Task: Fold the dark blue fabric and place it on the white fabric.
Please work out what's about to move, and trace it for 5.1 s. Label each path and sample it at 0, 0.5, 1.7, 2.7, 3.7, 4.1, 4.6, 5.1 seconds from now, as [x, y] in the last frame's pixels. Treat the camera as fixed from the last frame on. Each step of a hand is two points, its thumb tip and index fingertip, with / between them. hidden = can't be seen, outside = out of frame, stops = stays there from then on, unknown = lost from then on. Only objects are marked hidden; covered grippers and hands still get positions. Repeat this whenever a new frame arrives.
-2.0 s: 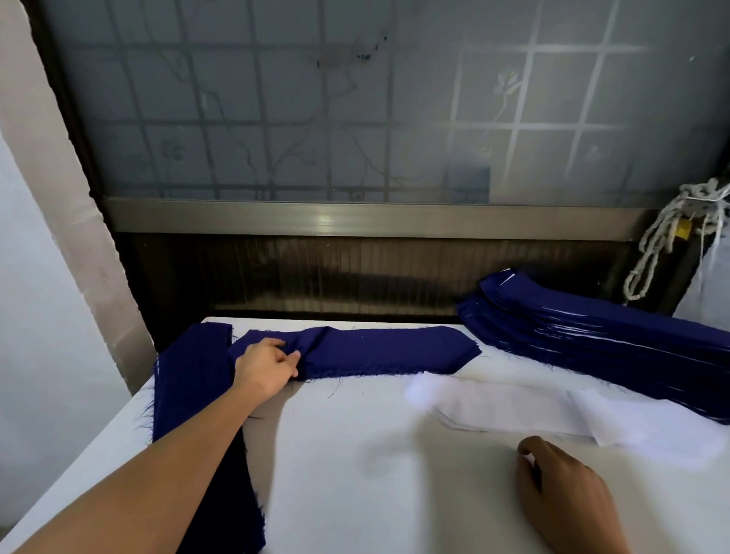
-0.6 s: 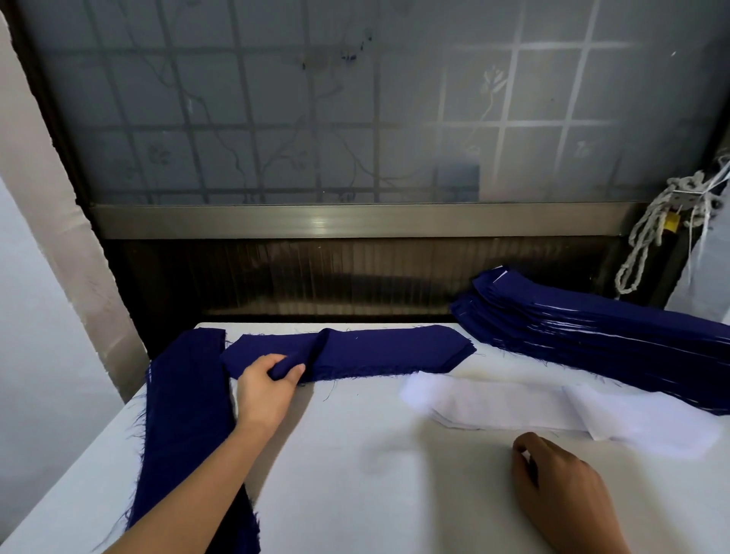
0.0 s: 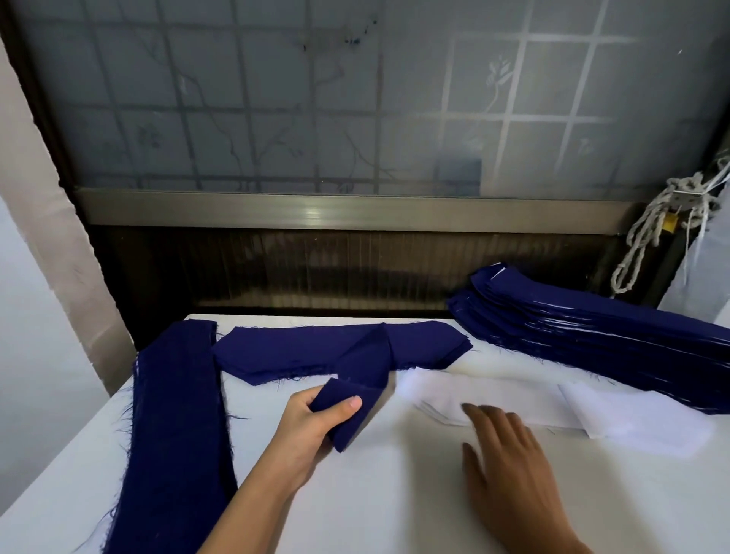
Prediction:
dark blue fabric strip: [367, 356] [419, 412] [480, 471] [506, 471] stops
white fabric strip: [587, 411] [587, 411] [587, 411] [503, 410] [430, 432] [425, 460] [423, 456] [407, 452]
left hand: [363, 403]/[360, 399] [334, 400]/[340, 398] [326, 406]/[321, 394] [360, 408]/[369, 410] [402, 467]/[388, 424] [418, 518]/[415, 436] [395, 439]/[411, 431] [349, 415]/[371, 409]
right hand: [471, 459]/[469, 409] [462, 425]/[443, 417] [626, 433]/[635, 441] [446, 432]/[451, 440] [432, 467]/[418, 462] [452, 463]/[447, 467] [438, 437]/[458, 470] [421, 473]/[418, 431]

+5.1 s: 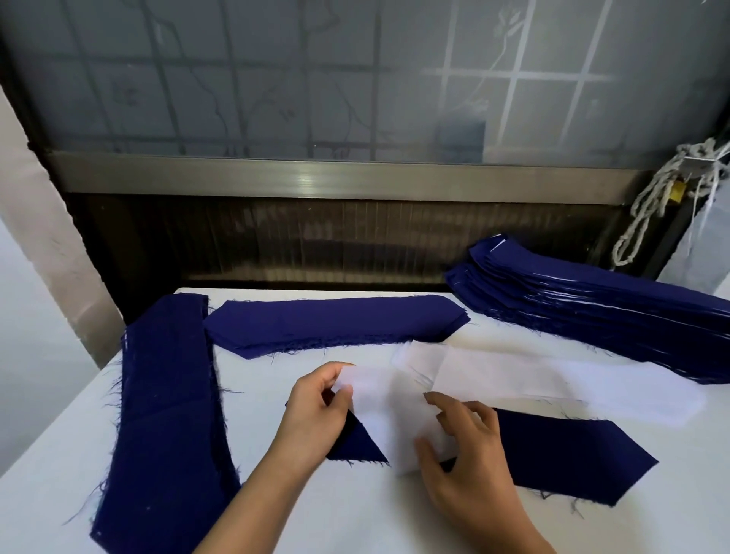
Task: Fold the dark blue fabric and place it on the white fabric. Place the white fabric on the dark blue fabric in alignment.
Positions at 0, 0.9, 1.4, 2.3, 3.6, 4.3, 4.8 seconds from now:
white fabric strip: [405, 423] [350, 422] [413, 400] [460, 433] [460, 435] [452, 435] [452, 435]
left hand: [346, 387]/[368, 381] [335, 369]/[326, 375] [294, 351]/[292, 345] [308, 385]/[319, 382] [307, 373]/[308, 366] [331, 385]/[333, 385] [334, 386]/[334, 397]
right hand: [418, 443]/[416, 402] [352, 447]/[324, 383] [499, 407]/[493, 420] [617, 440]/[616, 411] [622, 465]/[623, 435] [496, 375]/[488, 363] [461, 363]/[454, 359]

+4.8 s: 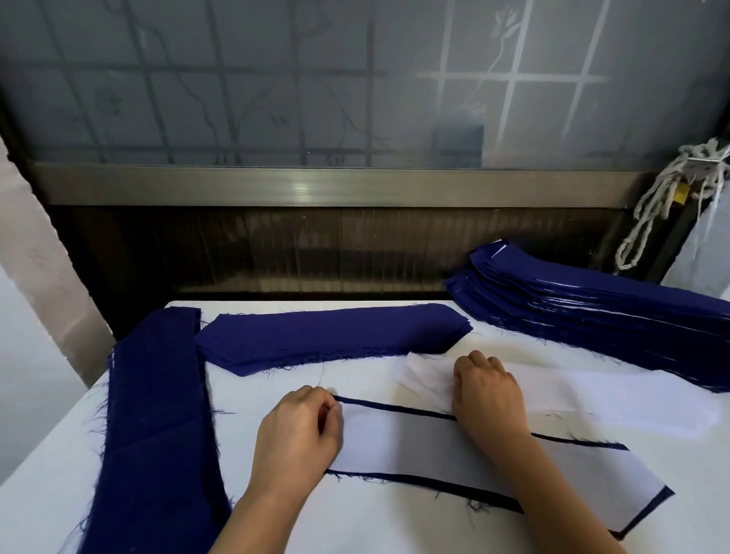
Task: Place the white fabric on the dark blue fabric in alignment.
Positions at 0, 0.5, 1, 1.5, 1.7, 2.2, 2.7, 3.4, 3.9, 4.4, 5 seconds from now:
white fabric strip: [553, 391] [558, 390] [556, 389] [554, 389] [553, 389] [553, 389] [555, 390] [555, 390] [524, 391] [502, 435] [456, 426]
left hand: [333, 405]/[334, 417] [334, 404]/[333, 419] [335, 405]/[334, 419] [336, 403]/[334, 420] [336, 404]/[334, 420] [336, 402]/[335, 418] [336, 402]/[334, 418] [334, 402]/[336, 418] [345, 384]/[371, 396] [353, 392]/[356, 398] [304, 378]/[308, 387]
right hand: [465, 376]/[458, 372] [465, 382]/[459, 378] [456, 386]/[457, 392] [456, 385]/[453, 384] [443, 385]/[445, 388] [456, 386]/[452, 389] [461, 372]/[456, 370] [460, 377]/[458, 380] [417, 377]/[416, 377] [403, 417]/[390, 372] [607, 470]/[591, 424]

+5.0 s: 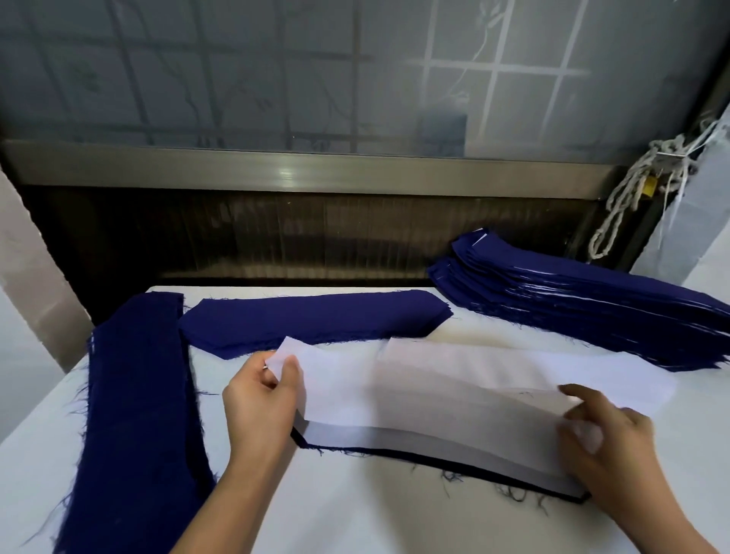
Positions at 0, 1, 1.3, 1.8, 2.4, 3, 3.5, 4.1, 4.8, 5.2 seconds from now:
white fabric strip: [433, 402] [465, 440] [477, 446] [482, 434] [482, 434] [482, 434] [482, 434] [482, 434] [482, 434] hidden
dark blue fabric strip: [317, 318] [317, 318] [317, 318] [322, 318] [332, 318] [331, 316] [339, 318] [380, 341] [451, 413] [441, 432]
left hand: [288, 359]/[292, 368] [275, 384]/[281, 377] [280, 395]/[271, 376] [235, 319]/[222, 323] [261, 318]/[258, 333] [237, 310]/[218, 307] [309, 341]/[316, 333] [307, 363]/[312, 353] [285, 355]/[281, 356] [290, 369]/[284, 377]
right hand: [571, 441]/[558, 400] [595, 454]/[592, 427] [607, 468]/[603, 433] [590, 458]/[586, 440] [590, 462]/[586, 442] [593, 465]/[589, 443] [576, 430]/[572, 419] [392, 386]/[374, 378] [612, 423]/[627, 401] [600, 439]/[599, 421]

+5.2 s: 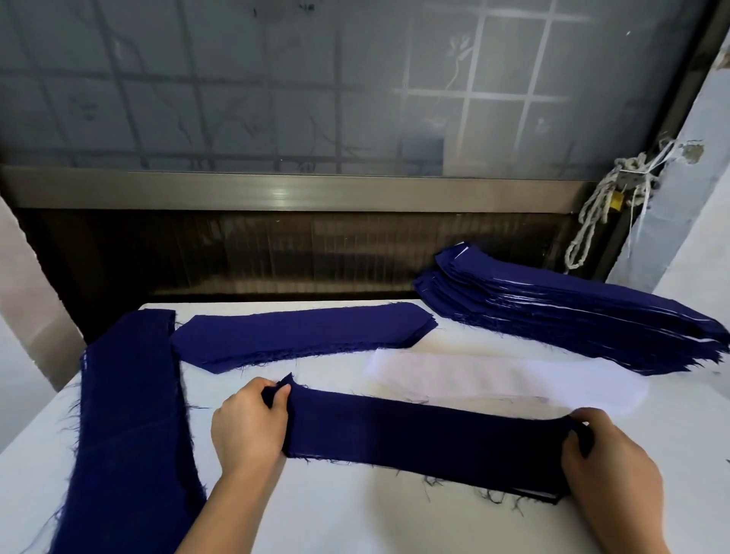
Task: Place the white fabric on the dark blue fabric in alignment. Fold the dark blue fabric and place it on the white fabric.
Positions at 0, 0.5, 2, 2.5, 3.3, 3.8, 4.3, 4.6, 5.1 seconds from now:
dark blue fabric strip: [424, 439] [427, 440] [61, 454] [99, 435] [112, 435] stops
dark blue fabric strip: [305, 332] [305, 332] [305, 332] [305, 332] [313, 330] [315, 330] [317, 332] [381, 367] [396, 419]
left hand: [278, 381]/[273, 389] [280, 386]/[269, 389] [104, 320]/[111, 313] [146, 333]/[140, 302] [218, 333]/[211, 336] [244, 347]/[248, 345] [322, 373]/[331, 369] [395, 436]/[406, 433] [261, 370]/[269, 360]
right hand: [574, 441]/[573, 423] [586, 457]/[583, 427] [263, 528]/[253, 491] unknown

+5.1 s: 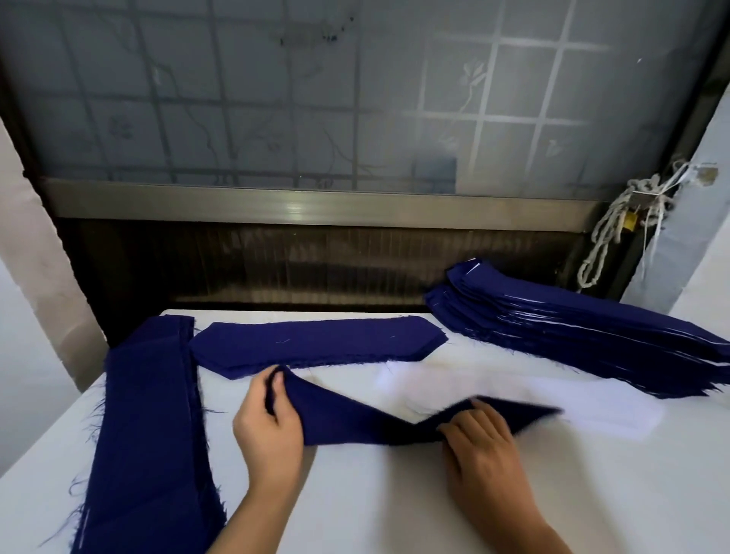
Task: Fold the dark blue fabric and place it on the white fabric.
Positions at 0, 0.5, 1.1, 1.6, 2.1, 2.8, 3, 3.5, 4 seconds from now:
dark blue fabric strip: [405, 431] [439, 439] [431, 451] stops
white fabric strip: [525, 388] [525, 388] [525, 388] [525, 388] [531, 401] [526, 393] [502, 405] [490, 411] [448, 415]
left hand: [275, 378]/[283, 368] [289, 385]/[286, 391] [321, 403]/[322, 406] [323, 407]/[324, 418] [324, 407]/[324, 418] [351, 390]/[355, 394] [360, 387]/[343, 417] [345, 391]/[310, 420] [298, 378]/[300, 404]
right hand: [457, 440]/[446, 432] [602, 435]/[608, 453] [558, 433]/[552, 423] [437, 382]/[436, 384] [448, 389]/[441, 390] [428, 385]/[425, 383] [387, 410]/[387, 411] [414, 423]/[394, 395] [578, 431]/[584, 409]

